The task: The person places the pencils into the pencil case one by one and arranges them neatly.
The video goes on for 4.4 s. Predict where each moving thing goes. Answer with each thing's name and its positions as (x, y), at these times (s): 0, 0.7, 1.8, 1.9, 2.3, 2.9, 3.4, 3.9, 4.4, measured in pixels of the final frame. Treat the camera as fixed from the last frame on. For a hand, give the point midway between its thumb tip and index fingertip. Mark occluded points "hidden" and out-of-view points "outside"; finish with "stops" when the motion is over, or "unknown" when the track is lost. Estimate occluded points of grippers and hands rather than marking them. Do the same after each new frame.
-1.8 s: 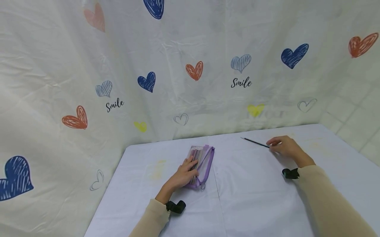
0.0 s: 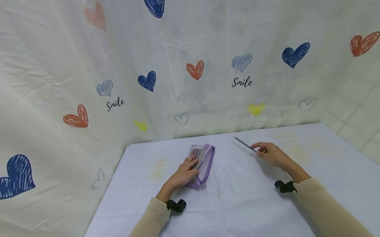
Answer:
dark pencil: (248, 147) (234, 158) (221, 162) (220, 162) (215, 165) hidden hidden hidden hidden
right hand: (259, 151) (243, 162) (227, 163) (225, 163) (219, 165) (210, 166) stops

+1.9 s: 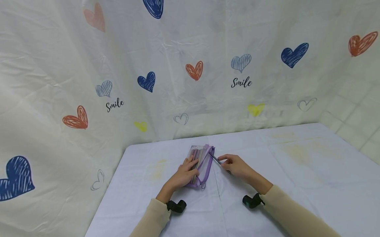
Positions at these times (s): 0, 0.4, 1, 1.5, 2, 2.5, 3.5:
right hand: (225, 164) (219, 165) (209, 166) (207, 166) (208, 166) (208, 166) (228, 152)

